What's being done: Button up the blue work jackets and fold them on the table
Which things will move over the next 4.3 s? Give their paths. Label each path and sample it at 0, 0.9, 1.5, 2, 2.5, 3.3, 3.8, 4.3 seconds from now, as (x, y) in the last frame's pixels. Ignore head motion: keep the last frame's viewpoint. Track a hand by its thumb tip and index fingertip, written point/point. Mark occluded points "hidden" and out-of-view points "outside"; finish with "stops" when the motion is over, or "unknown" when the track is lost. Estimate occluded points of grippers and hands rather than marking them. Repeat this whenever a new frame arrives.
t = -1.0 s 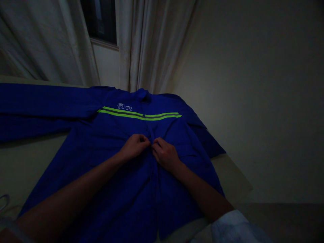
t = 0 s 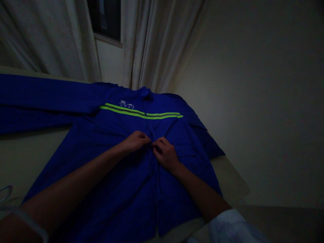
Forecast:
blue work jacket with green stripes: (144, 155) (145, 157) (144, 154) (146, 141) (133, 132) (142, 142) (146, 143) (142, 143)
left hand: (151, 141)/(148, 145) (149, 143)/(148, 145) (149, 141)/(150, 143) (151, 148)/(154, 139) (153, 148)/(155, 139) (151, 148)/(153, 138) stops
right hand: (155, 147)/(150, 146) (153, 152)/(148, 149) (153, 149)/(153, 144) (156, 99)/(154, 98) unknown

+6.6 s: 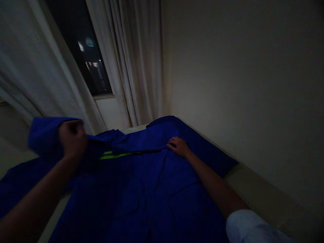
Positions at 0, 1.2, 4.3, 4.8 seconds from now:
blue work jacket with green stripes: (144, 182) (149, 182) (151, 204) (174, 199)
right hand: (167, 143)/(167, 144) (173, 127)/(173, 131) (204, 165)/(204, 160) (213, 133)/(209, 127)

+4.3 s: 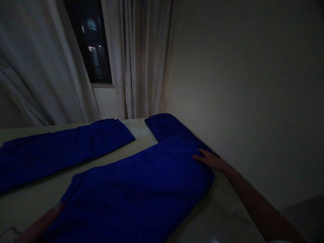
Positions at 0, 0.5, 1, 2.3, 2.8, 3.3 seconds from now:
blue work jacket with green stripes: (144, 186) (168, 178) (183, 139) (191, 140) stops
blue work jacket with green stripes: (68, 150) (68, 150) (68, 150) (109, 178) (130, 140) (141, 183)
right hand: (194, 155)/(195, 152) (205, 129)/(203, 125) (158, 117)/(159, 114) (149, 140)/(150, 131) (171, 119)/(168, 118) (173, 138)/(170, 136)

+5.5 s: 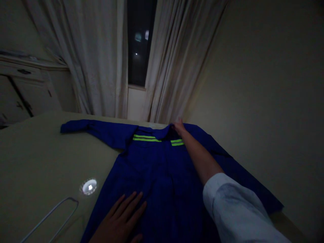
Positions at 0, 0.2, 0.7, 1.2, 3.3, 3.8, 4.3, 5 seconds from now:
blue work jacket with green stripes: (154, 179) (157, 178) (165, 191) (167, 189) (154, 187) (158, 188) (158, 181) (167, 187)
left hand: (140, 232)/(150, 204) (140, 233)/(151, 204) (138, 241)/(148, 207) outside unknown

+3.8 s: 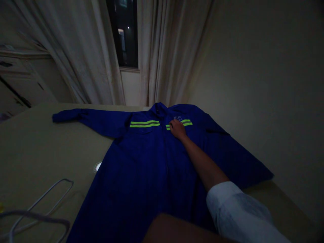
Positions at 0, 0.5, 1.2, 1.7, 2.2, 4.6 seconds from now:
blue work jacket with green stripes: (154, 165) (154, 160) (159, 164) (163, 165) (164, 163) (159, 160)
right hand: (171, 125)/(170, 124) (168, 116)/(170, 112) (184, 125)/(177, 121) (195, 122)/(195, 122) (227, 120)/(234, 123) (179, 136)/(179, 133)

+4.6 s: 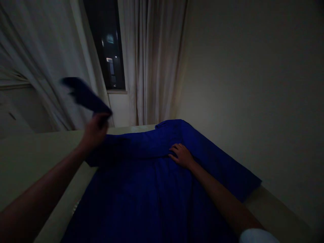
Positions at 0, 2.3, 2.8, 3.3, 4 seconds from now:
blue work jacket with green stripes: (149, 186) (143, 160) (144, 157) (148, 202) (156, 211)
right hand: (169, 153)/(169, 150) (214, 126)/(214, 118) (187, 159)/(182, 155) (205, 162)/(204, 151) (209, 173)/(204, 167)

